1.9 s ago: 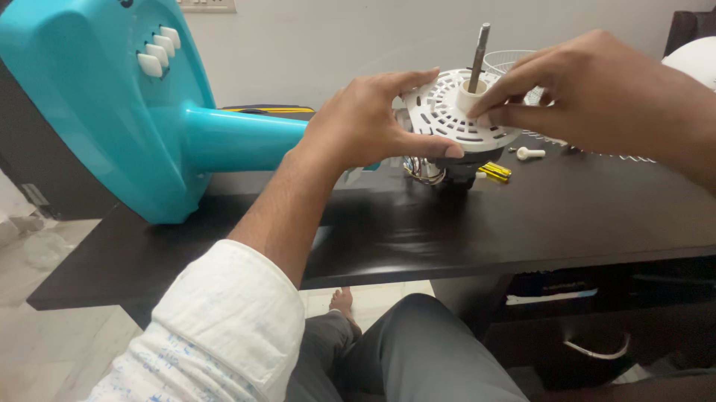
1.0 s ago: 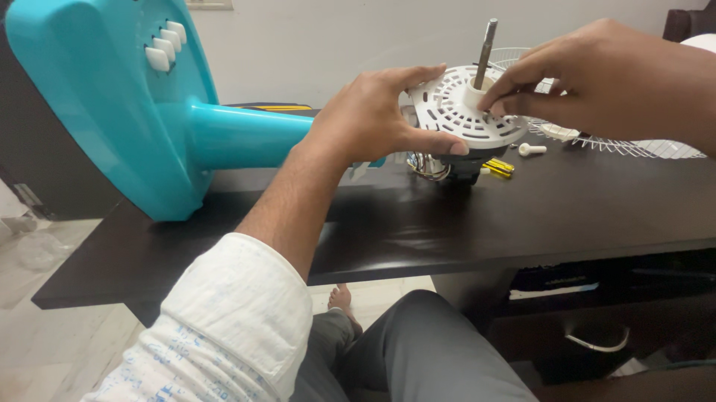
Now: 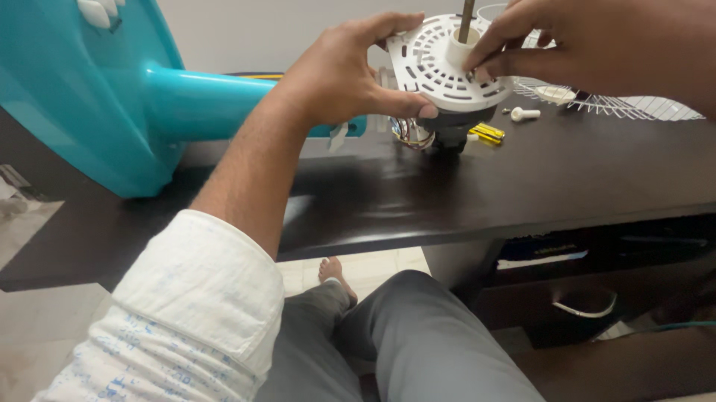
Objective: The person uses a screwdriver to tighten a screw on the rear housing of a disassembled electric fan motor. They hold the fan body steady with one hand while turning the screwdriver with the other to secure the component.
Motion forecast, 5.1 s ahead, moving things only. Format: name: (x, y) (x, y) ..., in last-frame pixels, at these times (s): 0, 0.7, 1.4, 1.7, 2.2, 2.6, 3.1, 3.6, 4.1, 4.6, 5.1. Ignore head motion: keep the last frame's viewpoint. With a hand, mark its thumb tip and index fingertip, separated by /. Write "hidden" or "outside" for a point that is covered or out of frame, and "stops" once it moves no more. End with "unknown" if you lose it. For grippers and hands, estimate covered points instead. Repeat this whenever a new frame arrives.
right hand: (493, 73)/(481, 66) (490, 63)/(483, 43) (485, 74)/(473, 63) (492, 66)/(475, 58) (487, 65)/(474, 61) (489, 72)/(474, 65) (491, 76)/(478, 64) (493, 74)/(488, 62) (490, 71)/(480, 62) (492, 74)/(489, 64) (486, 78)/(487, 55)

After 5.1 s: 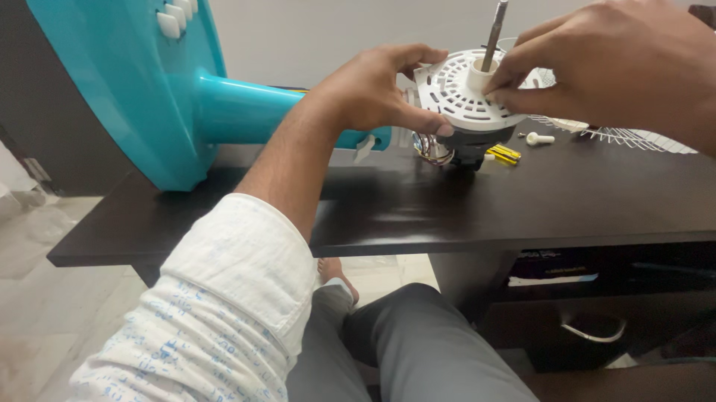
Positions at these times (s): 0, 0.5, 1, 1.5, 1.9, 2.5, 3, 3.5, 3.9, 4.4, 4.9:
left hand: (441, 138)/(437, 56) (441, 141)/(436, 57) (440, 141)/(435, 54) (438, 141)/(433, 59) (437, 144)/(434, 63) (438, 149)/(431, 66) (436, 145)/(431, 61) (435, 140)/(430, 58) (439, 131)/(433, 55) (443, 129)/(410, 90) (445, 130)/(404, 94)
right hand: (506, 103)/(508, 82) (512, 95)/(503, 89) (496, 98)/(479, 91) (508, 103)/(491, 91) (498, 101)/(493, 93) (487, 107)/(479, 86) (492, 101)/(484, 83) (499, 95)/(488, 87) (502, 102)/(508, 85) (487, 83)/(489, 83) (493, 86)/(495, 86)

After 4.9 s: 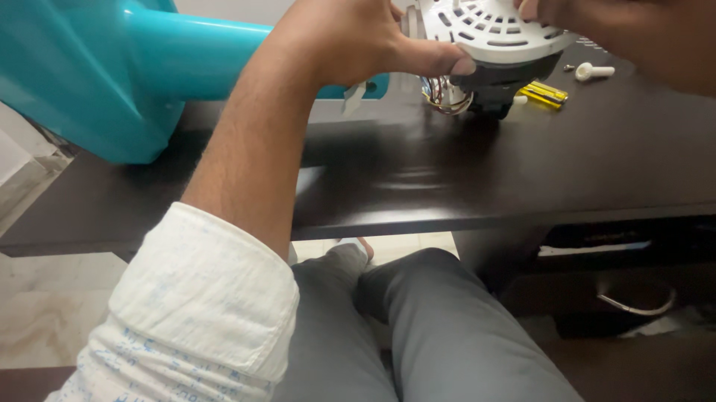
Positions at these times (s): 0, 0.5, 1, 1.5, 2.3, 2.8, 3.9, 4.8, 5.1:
teal table fan with white motor housing: (201, 57) (201, 55) (197, 58) (209, 61) (217, 59) (210, 63) (198, 63) stops
left hand: (460, 78)/(407, 31) (450, 77)/(413, 5) (467, 73)/outside (479, 84)/outside (486, 140)/outside (474, 141)/outside (466, 135)/outside (471, 131)/outside (468, 130)/outside
right hand: (530, 9)/(532, 11) (524, 13)/(528, 10) outside (515, 119)/(549, 2) (507, 112)/(541, 25) (507, 114)/(565, 20) (599, 54)/(597, 41) (569, 85)/(580, 75) (564, 54)/(563, 21)

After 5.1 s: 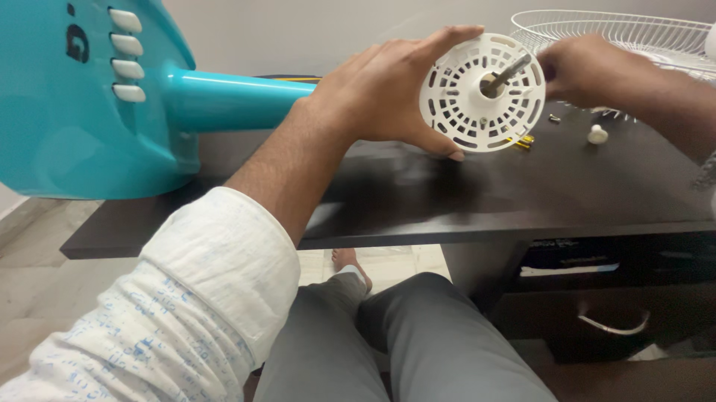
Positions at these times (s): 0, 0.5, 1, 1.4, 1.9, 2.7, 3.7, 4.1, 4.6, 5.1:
small metal screw: hidden (509, 39) (479, 63) (480, 62) (483, 63) (481, 63) (483, 61) (476, 62) stops
right hand: (526, 100)/(523, 74) (512, 59)/(518, 35) (510, 77)/(499, 48) (507, 81)/(500, 57) (509, 85)/(501, 59) (493, 79)/(496, 51) (498, 78)/(501, 46) (491, 74)/(493, 48) (496, 75)/(491, 49) (496, 75)/(485, 53)

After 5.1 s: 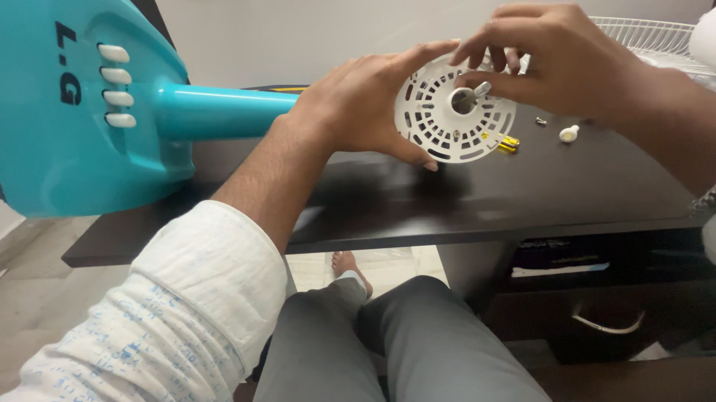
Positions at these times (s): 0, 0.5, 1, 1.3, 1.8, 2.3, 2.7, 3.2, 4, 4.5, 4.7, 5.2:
small metal screw: (452, 76) (452, 78) (469, 77) stops
left hand: (427, 167)/(457, 39) (421, 166)/(461, 37) (418, 171)/(459, 39) (422, 170)/(462, 35) (419, 170)/(462, 37) (418, 157)/(451, 32) (427, 162)/(455, 27) (443, 161)/(454, 30) (422, 161)/(454, 33) (430, 164)/(450, 37) (425, 164)/(452, 35) (361, 163)/(364, 94)
right hand: (476, 83)/(464, 62) (473, 93)/(456, 80) (469, 102)/(468, 78) (469, 100)/(463, 84) (482, 72)/(483, 58) (468, 184)/(460, 81) (447, 147)/(460, 94) (452, 144)/(470, 97) (455, 148)/(471, 107) stops

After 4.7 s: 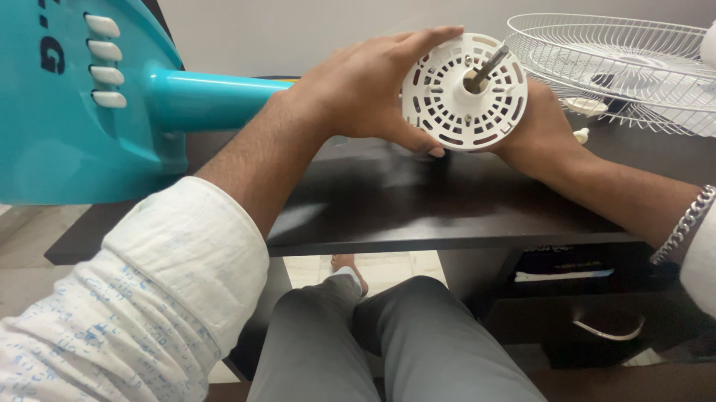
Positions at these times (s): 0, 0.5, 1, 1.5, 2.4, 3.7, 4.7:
small metal screw: hidden hidden hidden hidden hidden (504, 104) (489, 107)
left hand: (426, 157)/(456, 23) (359, 155)/(364, 85) (368, 135)/(369, 108) (383, 155)/(380, 106) (384, 155)/(379, 112) stops
right hand: (458, 138)/(475, 99) (455, 140)/(471, 99) (453, 144)/(474, 78) (476, 173)/(480, 90) (544, 124)/(533, 120) (512, 114)/(517, 103) (499, 121)/(504, 112)

